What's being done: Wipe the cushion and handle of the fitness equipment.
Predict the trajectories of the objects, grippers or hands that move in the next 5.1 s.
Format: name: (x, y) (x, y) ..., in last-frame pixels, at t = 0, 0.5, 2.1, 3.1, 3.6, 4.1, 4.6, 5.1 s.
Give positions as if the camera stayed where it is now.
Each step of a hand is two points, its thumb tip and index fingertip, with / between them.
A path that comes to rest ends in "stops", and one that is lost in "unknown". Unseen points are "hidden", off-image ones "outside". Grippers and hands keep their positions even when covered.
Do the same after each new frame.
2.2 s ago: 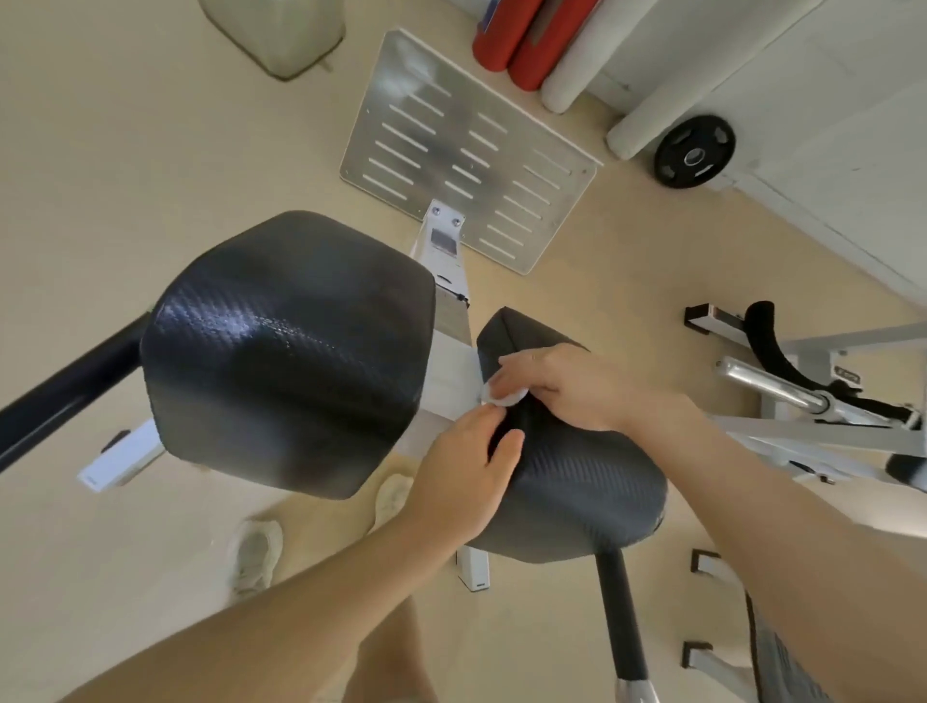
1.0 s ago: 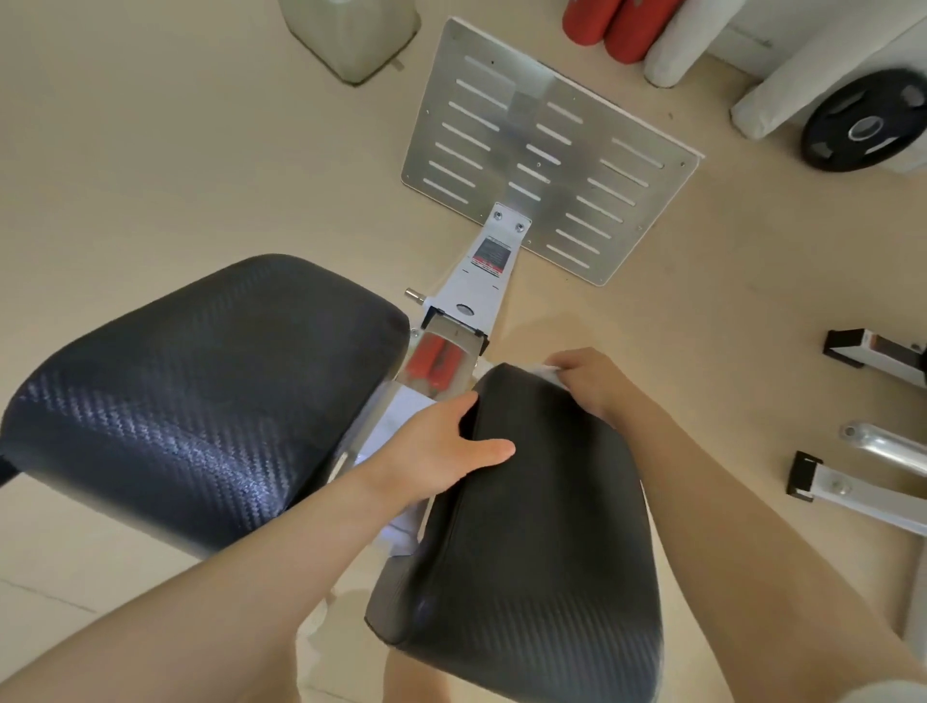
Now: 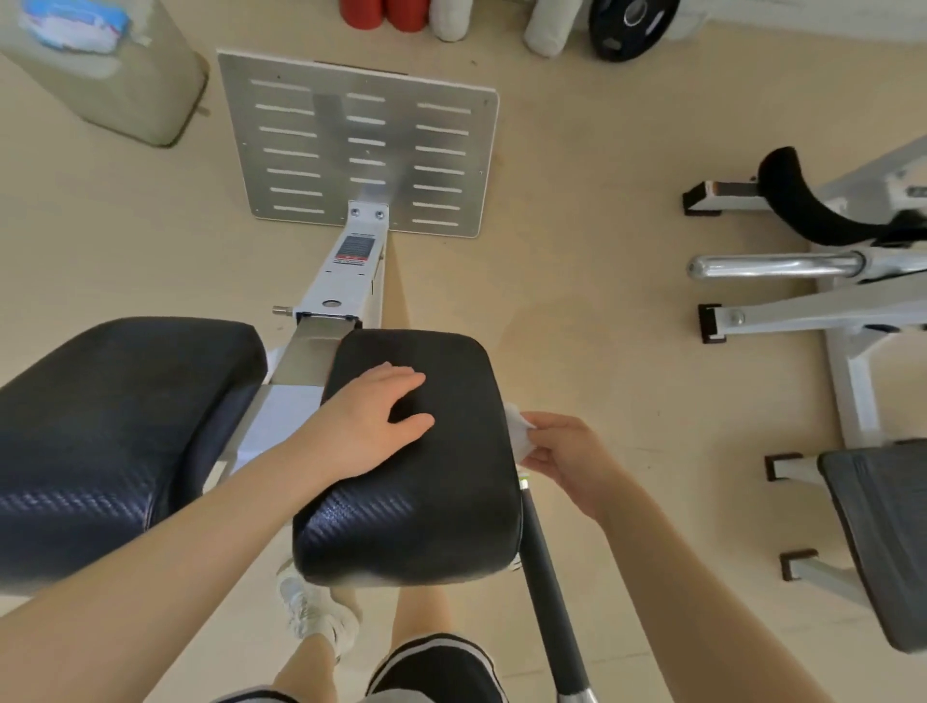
white cleaning wipe: (519, 433) (526, 497) (427, 634) (383, 628) (441, 599) (564, 651) (527, 492) (515, 507)
left hand: (431, 406)/(424, 355) (381, 470)/(349, 405) (277, 600)/(301, 542) (250, 646)/(289, 612) (281, 637)/(324, 609) (468, 680)/(483, 650) (544, 589)/(524, 549) (547, 601)/(528, 554)
right hand: (523, 439)/(499, 431) (522, 491)/(513, 507) (435, 650)/(419, 628) (384, 638)/(388, 612) (447, 596)/(428, 591) (586, 648)/(581, 642) (545, 486)/(525, 477) (535, 542)/(517, 529)

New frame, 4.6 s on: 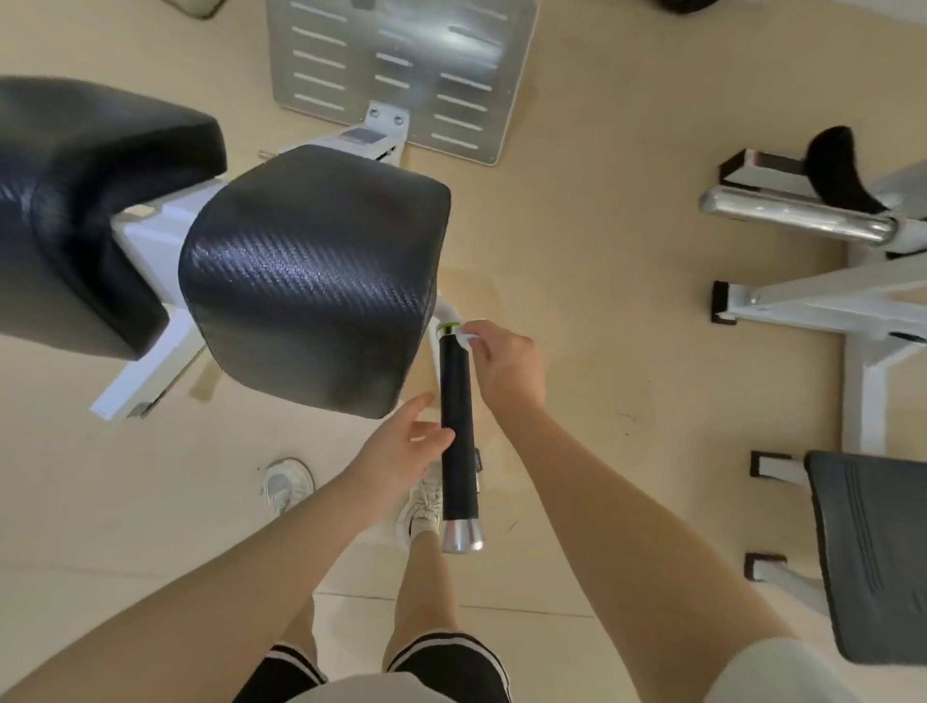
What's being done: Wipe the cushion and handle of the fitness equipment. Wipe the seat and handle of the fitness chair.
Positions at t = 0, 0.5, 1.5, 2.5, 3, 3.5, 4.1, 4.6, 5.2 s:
white cleaning wipe: (463, 339) (446, 349) (484, 512) (490, 523) (493, 529) outside outside outside outside
left hand: (454, 427)/(446, 393) (455, 440)/(450, 400) (429, 477)/(452, 406) (385, 448)/(406, 406) (447, 478)/(478, 478) outside outside outside outside
right hand: (483, 335)/(465, 326) (459, 388)/(444, 373) (489, 511)/(468, 507) (433, 366)/(427, 366) (495, 499)/(469, 505) outside outside outside outside

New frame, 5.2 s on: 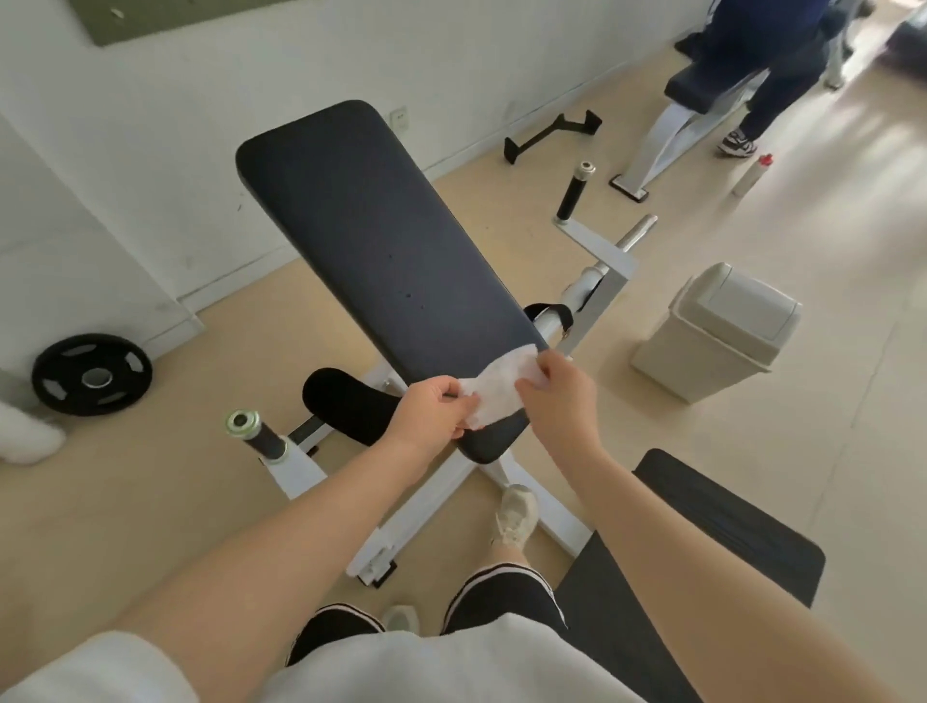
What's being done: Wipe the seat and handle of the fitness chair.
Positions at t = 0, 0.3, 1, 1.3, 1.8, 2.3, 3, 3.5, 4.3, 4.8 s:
white cleaning wipe: (501, 386) (500, 283) (429, 223) (366, 185) (258, 147) (264, 175) (252, 154) (263, 144) (330, 196) (347, 191)
left hand: (475, 392)/(479, 398) (484, 266)/(507, 271) (394, 259)/(387, 254) (345, 226)/(289, 208) (349, 240)/(275, 195) (349, 236)/(276, 195) (346, 234)/(281, 215) (347, 239)/(277, 244) (347, 232)/(286, 220) (370, 221)/(294, 226)
right hand: (536, 382)/(535, 388) (496, 289)/(490, 269) (433, 213)/(429, 228) (377, 173)/(356, 170) (276, 139)/(256, 138) (286, 171)/(266, 171) (269, 145)/(255, 151) (277, 131)/(264, 136) (338, 199)/(328, 196) unknown

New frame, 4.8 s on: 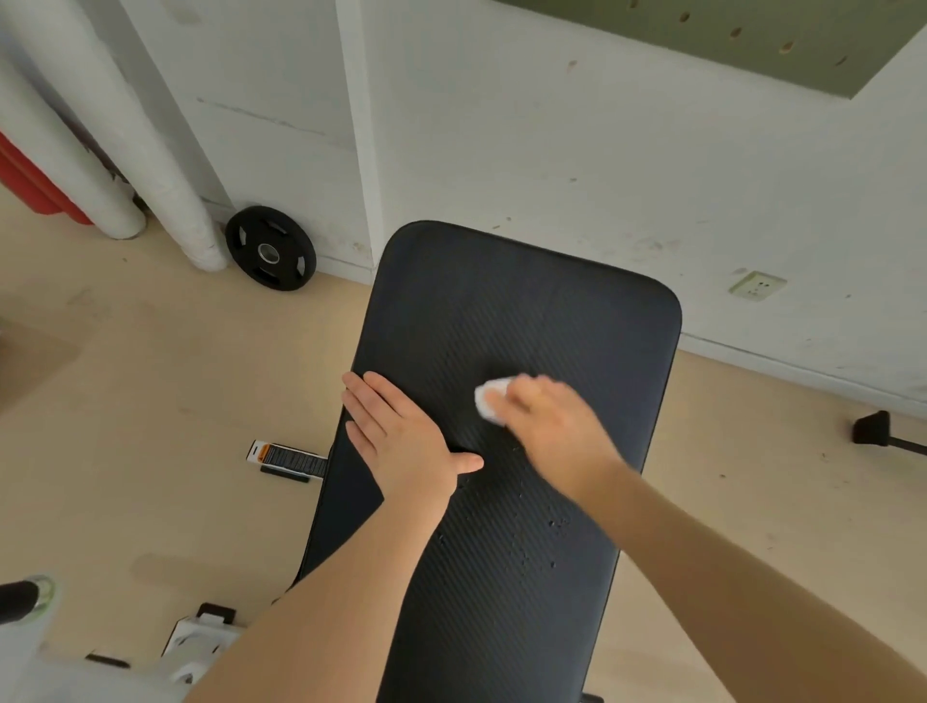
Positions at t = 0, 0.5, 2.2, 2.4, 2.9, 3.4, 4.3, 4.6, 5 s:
white cleaning wipe: (495, 388) (526, 402) (615, 331) (637, 338) (643, 303) (628, 390) (519, 516) (551, 411) (514, 433)
left hand: (482, 449)/(368, 367) (483, 451)/(370, 366) (523, 461)/(411, 378) (523, 465)/(412, 380) (517, 463)/(409, 376) (519, 461)/(410, 375) (464, 545)/(395, 432) (443, 540)/(373, 437) (444, 535)/(372, 436)

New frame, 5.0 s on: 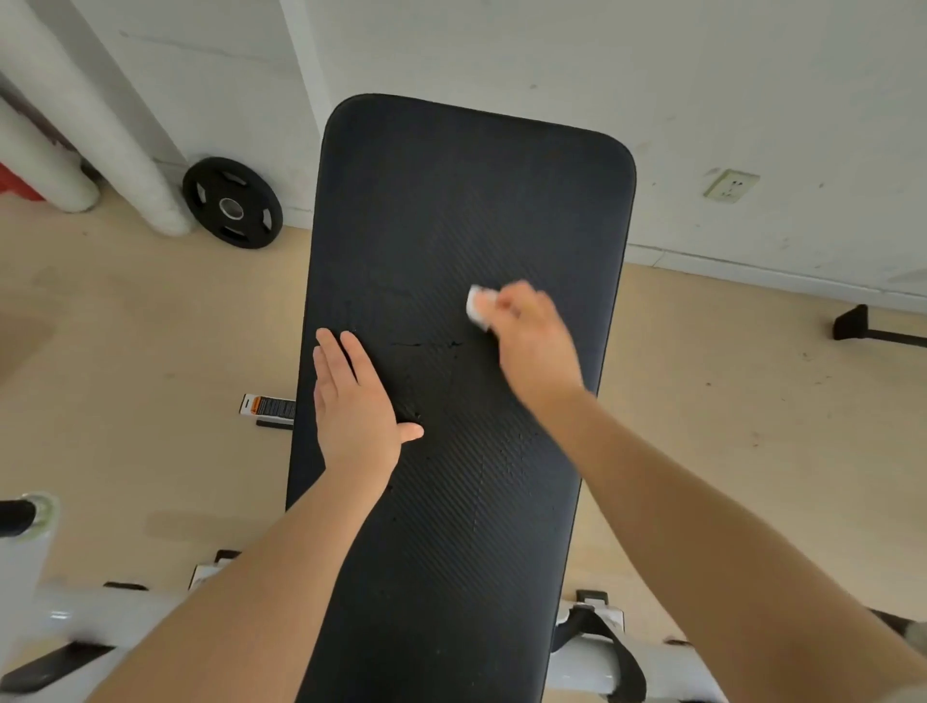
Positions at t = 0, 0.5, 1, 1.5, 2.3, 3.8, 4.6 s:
white cleaning wipe: (479, 306) (430, 346) (382, 384) (336, 357) (331, 247) (437, 272) (316, 388)
left hand: (425, 419)/(340, 326) (423, 420)/(339, 325) (411, 419)/(337, 328) (269, 377)/(259, 327) (340, 440)/(296, 353) (388, 455)/(317, 360) (276, 494)/(290, 434)

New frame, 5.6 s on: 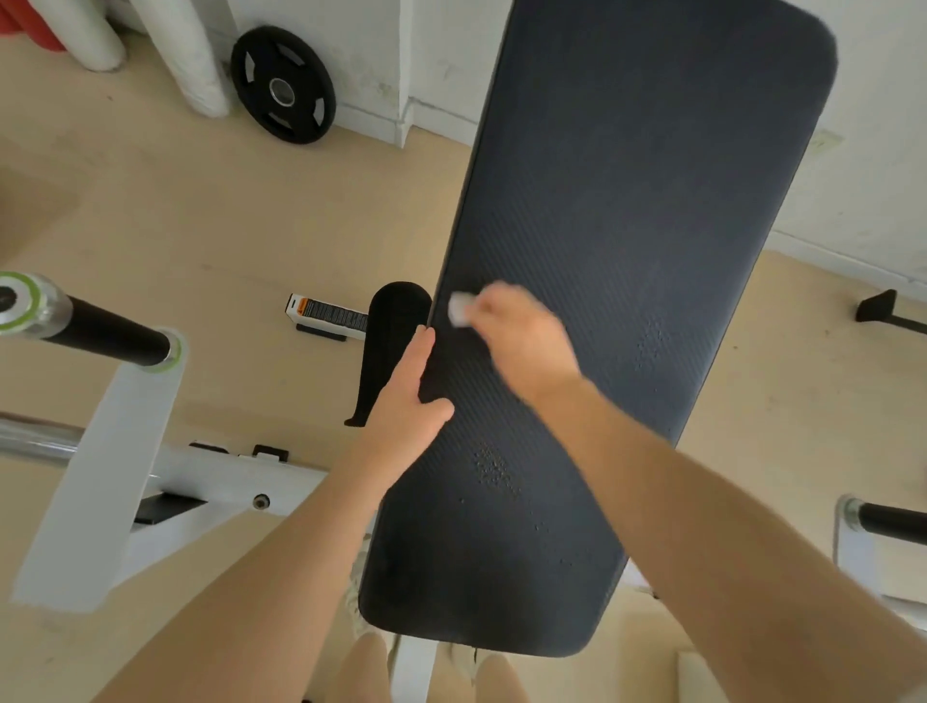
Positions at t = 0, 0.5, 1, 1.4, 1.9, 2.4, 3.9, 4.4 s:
white cleaning wipe: (461, 309) (473, 380) (491, 422) (536, 353) (577, 307) (627, 284) (678, 363) (619, 462)
left hand: (446, 402)/(431, 321) (478, 417)/(431, 322) (472, 418)/(427, 324) (454, 456)/(451, 345) (519, 418)/(519, 307) (520, 418)/(517, 308) (573, 412)/(585, 313) (568, 412)/(582, 319)
right hand: (483, 300)/(478, 306) (479, 369)/(480, 371) (510, 441)/(504, 415) (533, 360)/(538, 373) (592, 308)/(577, 318) (636, 275)/(638, 303) (675, 371)/(681, 385) (620, 478)/(623, 487)

